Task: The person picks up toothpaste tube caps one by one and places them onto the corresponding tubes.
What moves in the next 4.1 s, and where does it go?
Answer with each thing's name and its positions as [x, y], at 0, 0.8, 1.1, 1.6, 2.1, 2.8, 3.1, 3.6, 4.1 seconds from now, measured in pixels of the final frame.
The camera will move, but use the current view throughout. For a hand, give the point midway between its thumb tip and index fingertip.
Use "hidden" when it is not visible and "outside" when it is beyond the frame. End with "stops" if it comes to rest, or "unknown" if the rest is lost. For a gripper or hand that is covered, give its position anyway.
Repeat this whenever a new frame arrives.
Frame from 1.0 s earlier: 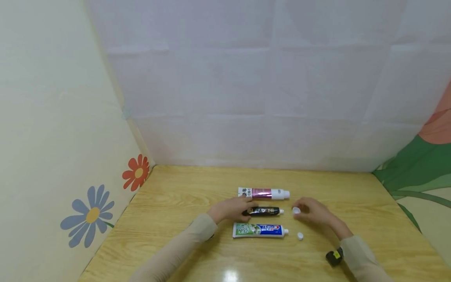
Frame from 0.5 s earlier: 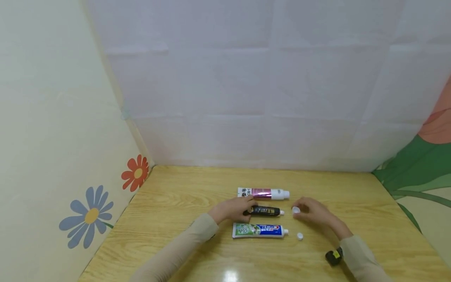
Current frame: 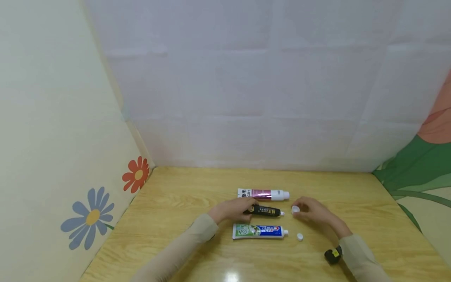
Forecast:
black toothpaste tube: [263, 211] [263, 207] [263, 205] [263, 203] [263, 198] [265, 192] [264, 190] [264, 188] [266, 187]
large white toothpaste cap: [295, 209] [295, 204] [295, 202] [295, 199] [295, 193] [295, 189] [294, 188] stops
left hand: [248, 211] [249, 207] [249, 205] [249, 204] [250, 199] [250, 194] [251, 193] stops
right hand: [285, 211] [285, 206] [285, 204] [285, 200] [284, 195] [282, 189] stops

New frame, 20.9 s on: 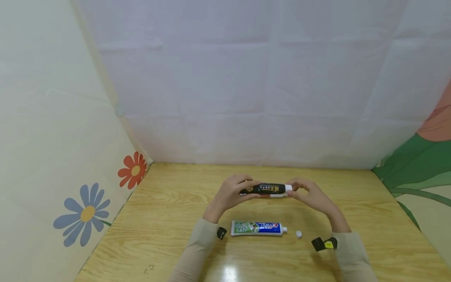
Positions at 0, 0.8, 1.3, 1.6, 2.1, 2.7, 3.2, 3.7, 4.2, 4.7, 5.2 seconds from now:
black toothpaste tube: [264, 188] [265, 189] [265, 190] [265, 190] [265, 192] [265, 196] [265, 199] [265, 201] [265, 204] stops
large white toothpaste cap: [289, 189] [289, 189] [289, 190] [290, 190] [289, 192] [290, 195] [290, 199] [290, 201] [290, 204] [290, 205] [290, 208]
left hand: [252, 191] [252, 192] [252, 193] [252, 193] [252, 194] [249, 199] [246, 201] [244, 204] [243, 206] [243, 207] [244, 209]
right hand: [279, 190] [279, 193] [278, 192] [278, 193] [280, 194] [280, 197] [281, 201] [281, 203] [281, 206] [281, 208] [281, 210]

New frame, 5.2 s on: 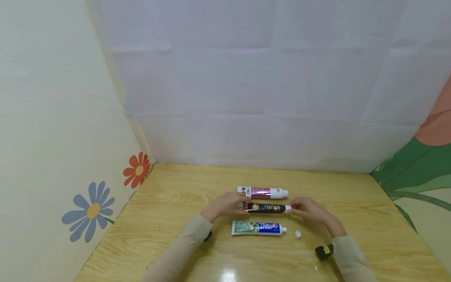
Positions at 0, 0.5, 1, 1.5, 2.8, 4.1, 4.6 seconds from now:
left hand: [243, 209] [242, 211] [241, 211] [242, 211] [244, 223] [246, 229] [246, 228]
right hand: [280, 210] [278, 211] [278, 212] [278, 211] [284, 217] [287, 234] [286, 235]

